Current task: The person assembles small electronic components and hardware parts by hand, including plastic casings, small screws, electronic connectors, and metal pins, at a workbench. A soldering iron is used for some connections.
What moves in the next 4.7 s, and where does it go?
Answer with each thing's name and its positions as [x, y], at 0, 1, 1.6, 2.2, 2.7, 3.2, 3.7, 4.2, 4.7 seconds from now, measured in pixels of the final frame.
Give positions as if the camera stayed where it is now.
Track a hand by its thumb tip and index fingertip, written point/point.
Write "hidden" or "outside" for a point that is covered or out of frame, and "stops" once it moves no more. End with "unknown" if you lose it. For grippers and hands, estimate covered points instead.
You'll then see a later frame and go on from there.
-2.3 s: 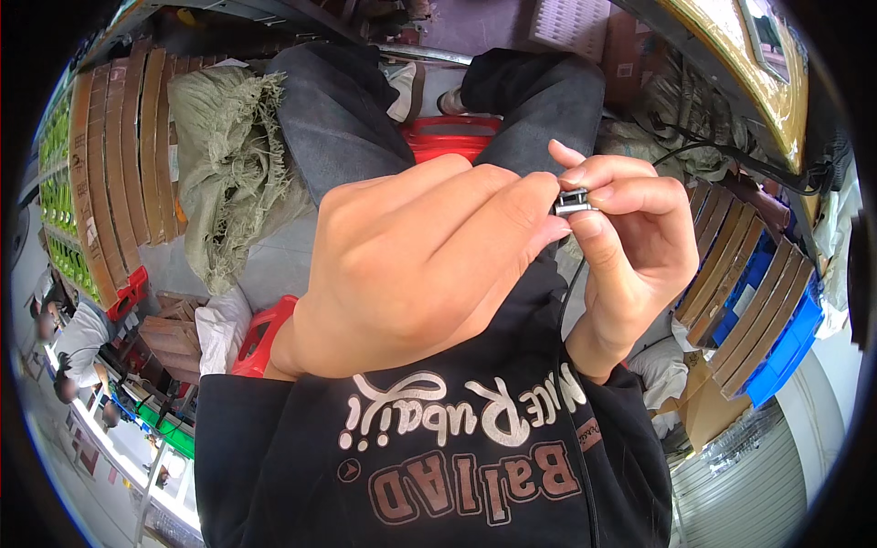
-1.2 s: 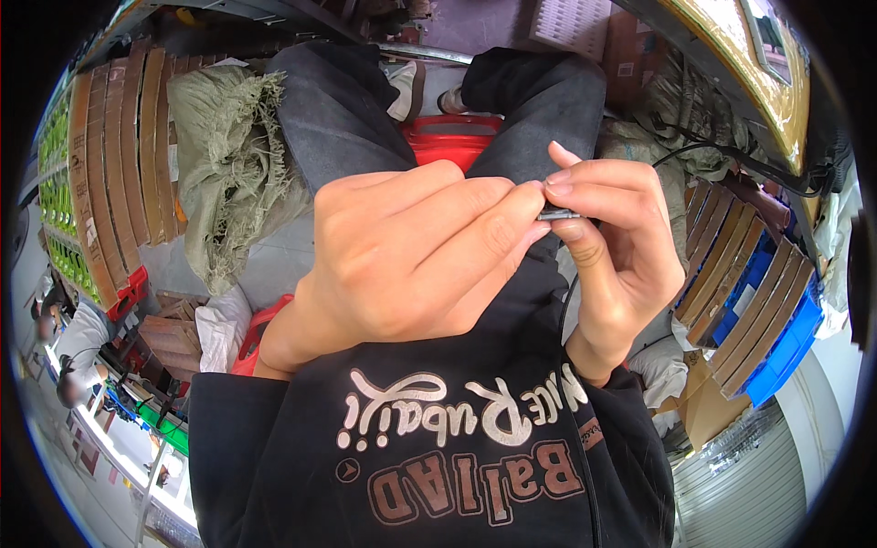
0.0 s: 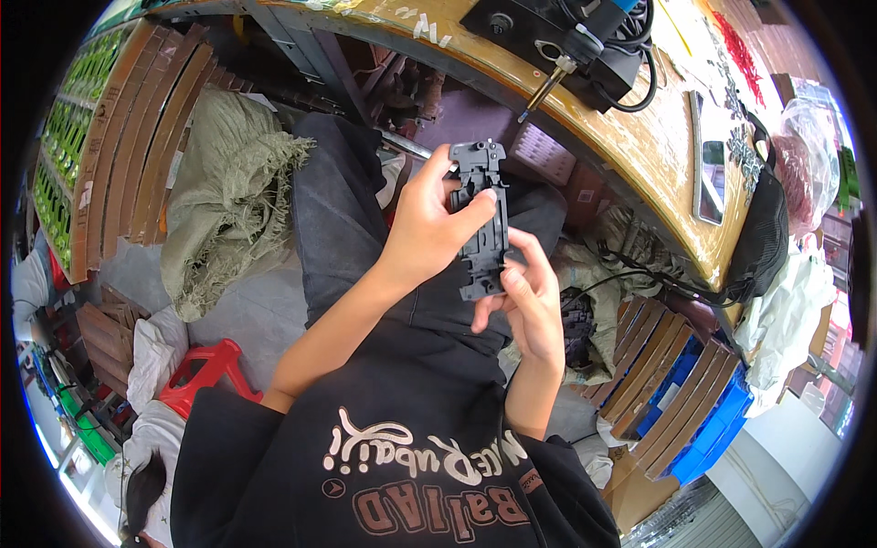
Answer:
black plastic toy car chassis: [481, 219] [503, 203] [498, 203] [501, 192] [504, 192] [498, 194] [620, 341] [563, 320] hidden
left hand: [494, 192]/[484, 165] [519, 175]/[491, 163] [514, 177]/[487, 163] [519, 162]/[501, 146] [521, 163]/[505, 143] [514, 165]/[500, 145] [337, 181]/[333, 175] [359, 177]/[355, 170] [369, 174]/[366, 168]
right hand: [501, 268]/[496, 228] [502, 229]/[506, 214] [495, 229]/[501, 218] [500, 219]/[504, 208] [504, 217]/[507, 202] [500, 218]/[506, 210] [608, 348]/[611, 349] [556, 322]/[562, 327] [552, 342]/[553, 344]

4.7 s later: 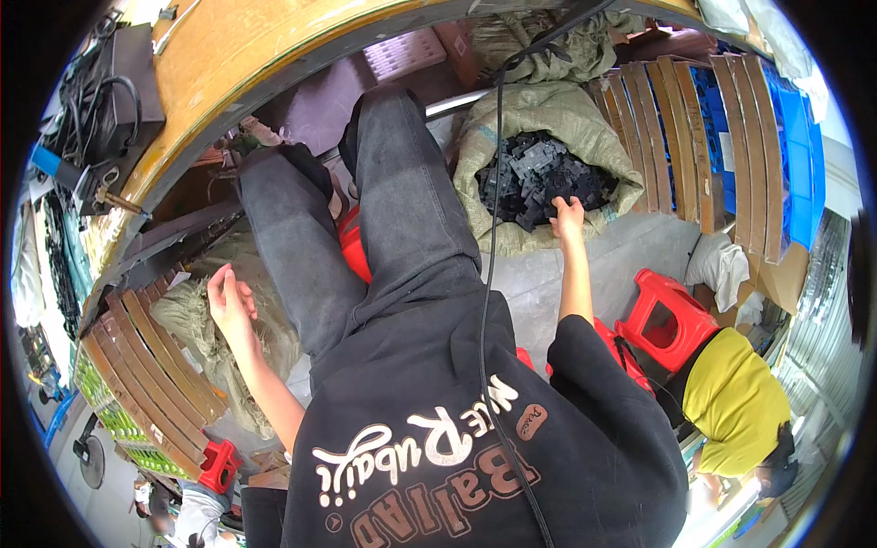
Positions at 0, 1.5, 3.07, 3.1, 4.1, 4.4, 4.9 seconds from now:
black plastic toy car chassis: hidden hidden hidden hidden [180, 285] [217, 293] [247, 305]
small metal switch: hidden hidden hidden hidden [263, 203] [239, 265] [245, 279]
green woven sack of black parts: [545, 171] [541, 167] [343, 340] stops
left hand: [228, 272]/[230, 265] [257, 270]/[261, 266] [100, 186]/[82, 191] [103, 183]/[87, 187] [181, 303]/[165, 276] [231, 294]/[214, 274] [261, 307]/[241, 282]
right hand: [557, 197]/[563, 197] [598, 146]/[604, 157] outside outside [277, 214]/[252, 192] [255, 266]/[239, 253] [260, 269]/[249, 262]

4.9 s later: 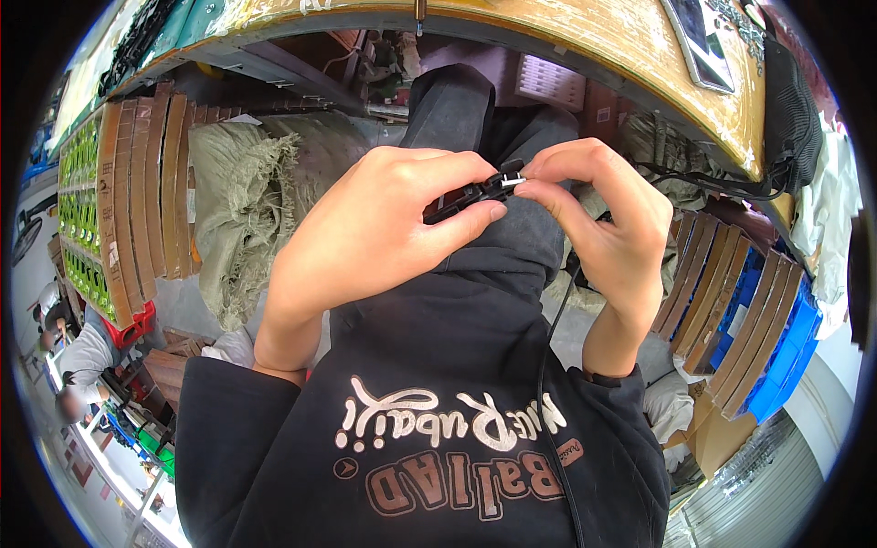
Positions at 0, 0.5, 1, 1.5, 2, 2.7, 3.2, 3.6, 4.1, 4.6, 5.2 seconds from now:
black plastic toy car chassis: [469, 199] [469, 203] [472, 205] [482, 201] [403, 210] [412, 127] [411, 122] [406, 115] [404, 113] [551, 156] hidden
left hand: [488, 212]/[482, 177] [482, 222]/[477, 187] [482, 224]/[480, 189] [481, 222]/[479, 188] [430, 170]/[480, 178] [417, 78]/[414, 66] [419, 73]/[417, 58] [414, 66]/[411, 52] [411, 63]/[409, 52] [392, 104]/[398, 103] [342, 158]/[349, 156]
right hand: [535, 186]/[553, 178] [534, 189]/[550, 181] [534, 190]/[546, 182] [530, 187]/[540, 169] [494, 171]/[491, 154] [440, 178]/[437, 147] [442, 178]/[436, 139] [433, 165]/[430, 135] [434, 161]/[429, 131] [525, 201]/[556, 181] [625, 277]/[629, 283]

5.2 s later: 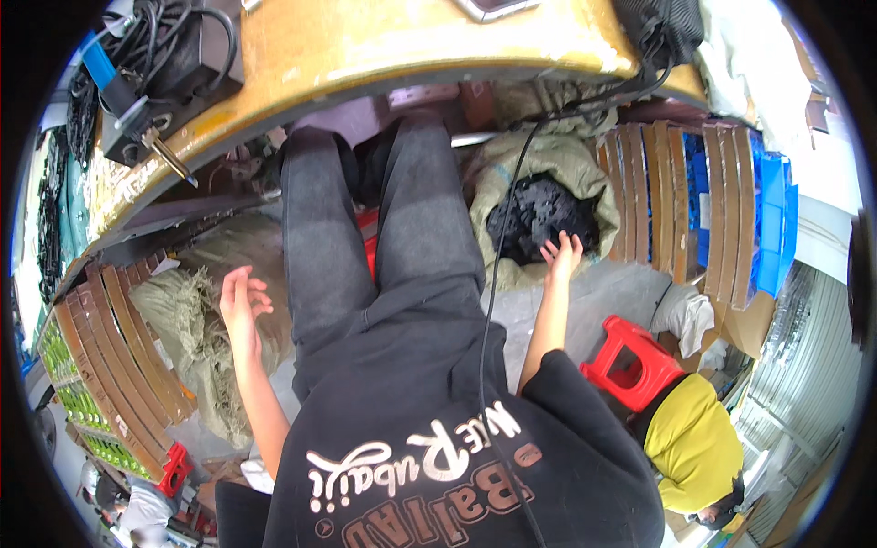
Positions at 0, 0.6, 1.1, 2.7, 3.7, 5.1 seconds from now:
black plastic toy car chassis: hidden hidden hidden [190, 290] [242, 366] [254, 254]
small metal switch: hidden hidden hidden [313, 207] [310, 259] hidden
left hand: [240, 274]/[247, 268] [224, 251]/[234, 246] [76, 155]/[70, 161] [247, 320]/[215, 302] [295, 336]/[241, 350] [240, 220]/[229, 200]
right hand: [563, 232]/[572, 234] outside outside [320, 237]/[322, 193] [307, 279]/[324, 239] outside

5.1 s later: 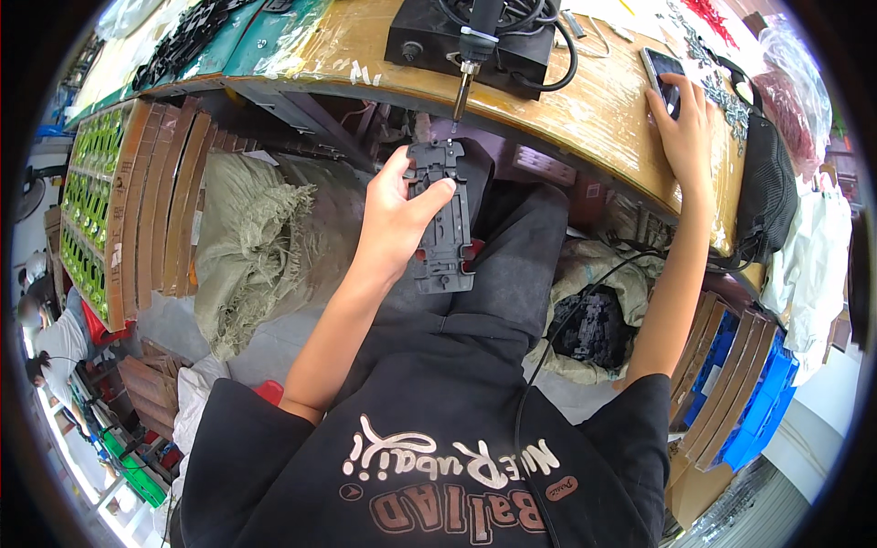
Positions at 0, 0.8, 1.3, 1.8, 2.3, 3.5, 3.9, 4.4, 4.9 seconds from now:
left hand: [452, 183]/[448, 160] [453, 173]/[446, 149] [443, 180]/[435, 151] [439, 174]/[432, 150] [448, 175]/[440, 147] stops
right hand: [655, 95]/[668, 80] [652, 75]/[670, 64] [541, 191]/[559, 163] [449, 260]/[454, 228] [453, 259]/[462, 228] [455, 254]/[462, 223] [457, 256]/[458, 228] unknown

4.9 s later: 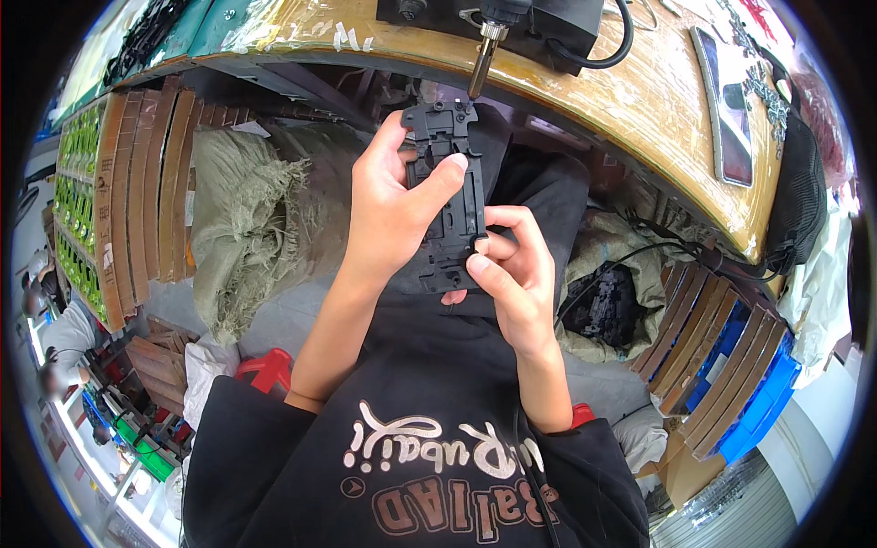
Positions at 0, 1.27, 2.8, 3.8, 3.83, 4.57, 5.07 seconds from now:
black plastic toy car chassis: [447, 197] [449, 198] [445, 198] [484, 215] [489, 213] [485, 214] [482, 191]
left hand: [462, 163]/[451, 126] [463, 162]/[452, 129] [458, 162]/[448, 129] [488, 222]/[468, 172] [491, 228]/[473, 177] [494, 240]/[494, 224] [493, 218]/[494, 202]

